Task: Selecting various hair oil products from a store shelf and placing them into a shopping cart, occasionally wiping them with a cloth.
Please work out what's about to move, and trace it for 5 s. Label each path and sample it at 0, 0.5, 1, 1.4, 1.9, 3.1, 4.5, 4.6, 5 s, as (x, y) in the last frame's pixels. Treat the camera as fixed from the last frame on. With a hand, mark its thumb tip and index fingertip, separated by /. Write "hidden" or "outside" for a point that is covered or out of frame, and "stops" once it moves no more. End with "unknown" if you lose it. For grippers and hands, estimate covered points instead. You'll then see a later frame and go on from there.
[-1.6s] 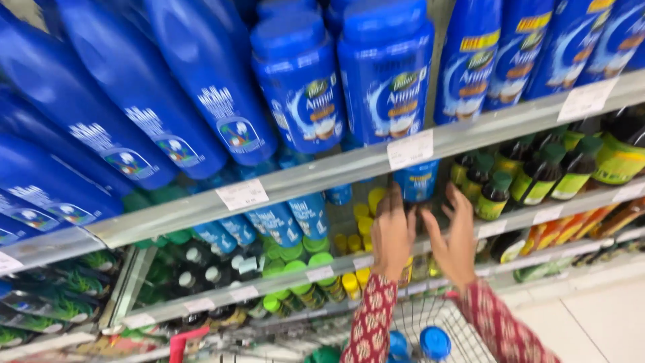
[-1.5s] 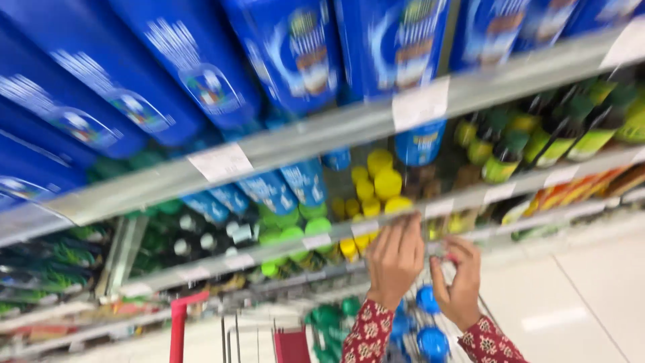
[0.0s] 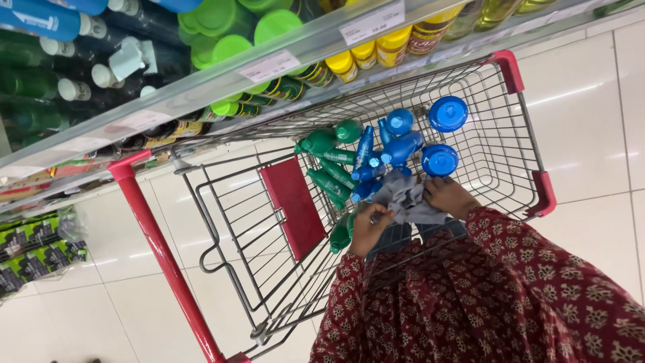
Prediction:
blue coconut oil jar: hidden (459, 197) (427, 229) (435, 225) (443, 244) (431, 237) (443, 200) (444, 200) (445, 182)
grey cloth: (406, 200) (418, 199) (417, 173) (387, 200) (431, 223) (393, 251) (418, 247) (413, 247) (416, 259)
left hand: (393, 215)/(388, 214) (386, 205)/(387, 208) (394, 206)/(403, 185) (377, 210)/(384, 192) (445, 241)/(441, 216) (399, 218)/(399, 205) (384, 217)/(380, 201) (382, 218)/(388, 214) (444, 235)/(411, 149)
right hand: (444, 197)/(428, 187) (459, 217)/(459, 182) (447, 251)/(445, 191) (417, 262)/(443, 196) (429, 259)/(435, 215) (435, 259)/(434, 211) (427, 231)/(443, 183) (427, 230)/(445, 180) (438, 227)/(450, 142)

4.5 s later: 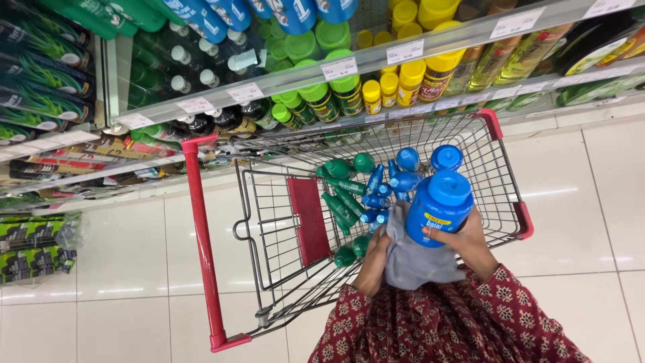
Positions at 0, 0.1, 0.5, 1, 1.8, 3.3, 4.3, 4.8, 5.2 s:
blue coconut oil jar: (439, 209) (441, 208) (441, 180) outside outside hidden hidden outside outside
blue coconut oil jar: (445, 183) (445, 183) (445, 183) (445, 183) hidden (425, 201) (444, 208) (436, 220) (433, 227)
grey cloth: (415, 258) (411, 259) (416, 245) hidden hidden (402, 243) (415, 230) (441, 217) (432, 224)
left hand: (386, 230)/(383, 220) (385, 230)/(389, 232) (441, 221)/(417, 155) (466, 48)/outside outside (408, 255)/(401, 253) (418, 233)/(408, 215) (456, 223)/(444, 194) (443, 243)/(440, 213)
right hand: (425, 233)/(440, 197) (425, 232)/(442, 193) (436, 216)/(447, 152) (469, 49)/outside outside (425, 220)/(422, 187) (438, 233)/(461, 184) (427, 237)/(447, 187) (426, 248)/(445, 185)

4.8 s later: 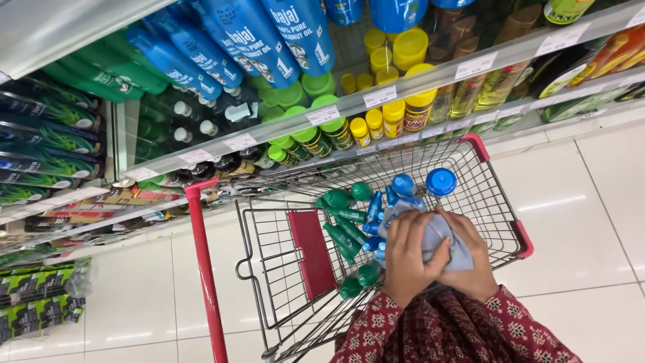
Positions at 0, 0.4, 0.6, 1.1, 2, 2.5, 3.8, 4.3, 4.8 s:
blue coconut oil jar: (435, 242) (433, 249) (432, 245) (440, 229) (438, 228) (459, 188) outside (411, 77) (411, 77)
grey cloth: (435, 237) (428, 245) (429, 243) (434, 240) (427, 278) (443, 274) hidden hidden (378, 273)
left hand: (452, 242)/(436, 214) (442, 263)/(435, 233) (444, 258)/(429, 221) (447, 261)/(440, 236) (419, 249)/(438, 257) (467, 225)/(421, 168) (442, 36)/outside (400, 212)/(396, 206) (399, 294)/(393, 282)
right hand: (427, 258)/(439, 207) (427, 270)/(437, 205) (424, 274)/(440, 203) (428, 255)/(451, 200) (436, 253)/(450, 194) (447, 208)/(481, 149) (442, 21)/outside (441, 215)/(445, 190) (430, 219)/(429, 188)

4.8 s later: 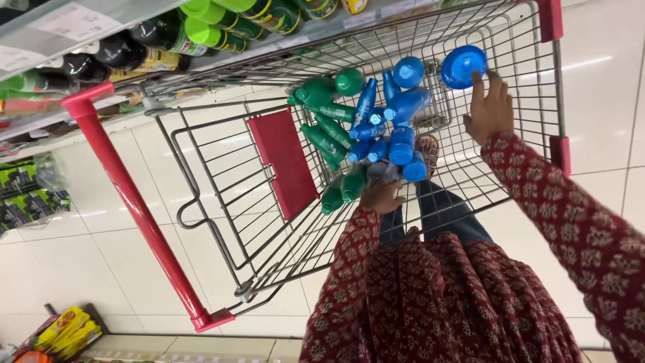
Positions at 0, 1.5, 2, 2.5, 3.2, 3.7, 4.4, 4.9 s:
blue coconut oil jar: (464, 68) (500, 165) (481, 174) (474, 192) (499, 178) (525, 164) (539, 145) outside
grey cloth: (383, 173) (379, 182) (451, 155) (455, 143) (490, 147) (509, 142) (476, 222) outside
left hand: (405, 201)/(399, 186) (341, 183)/(346, 166) (467, 201)/(462, 181) (457, 155)/(442, 146) (486, 196)/(476, 178) (498, 196)/(490, 158) (440, 165)/(420, 145) outside
right hand: (465, 117)/(477, 72) (494, 185)/(526, 132) (458, 205)/(484, 134) (448, 214)/(480, 152) (470, 201)/(514, 136) (506, 186)/(524, 130) (513, 174)/(570, 87) outside

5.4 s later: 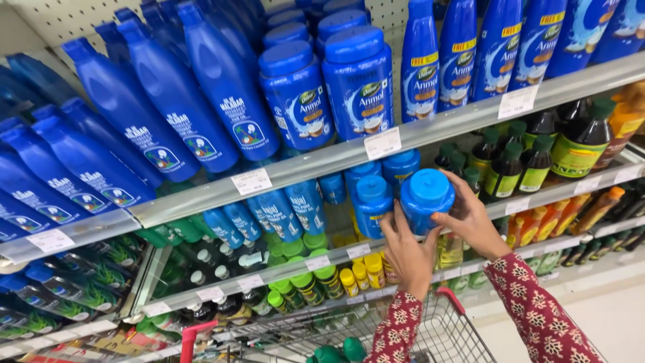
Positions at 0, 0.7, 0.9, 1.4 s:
blue coconut oil jar: (426, 200) (418, 189) (417, 190) (419, 206)
left hand: (441, 226)/(397, 200) (398, 228)/(385, 219) (388, 222)/(346, 209) (397, 235)/(353, 218)
right hand: (432, 218)/(441, 172) (420, 198)/(430, 162) (416, 208)/(438, 160) (416, 227)/(442, 184)

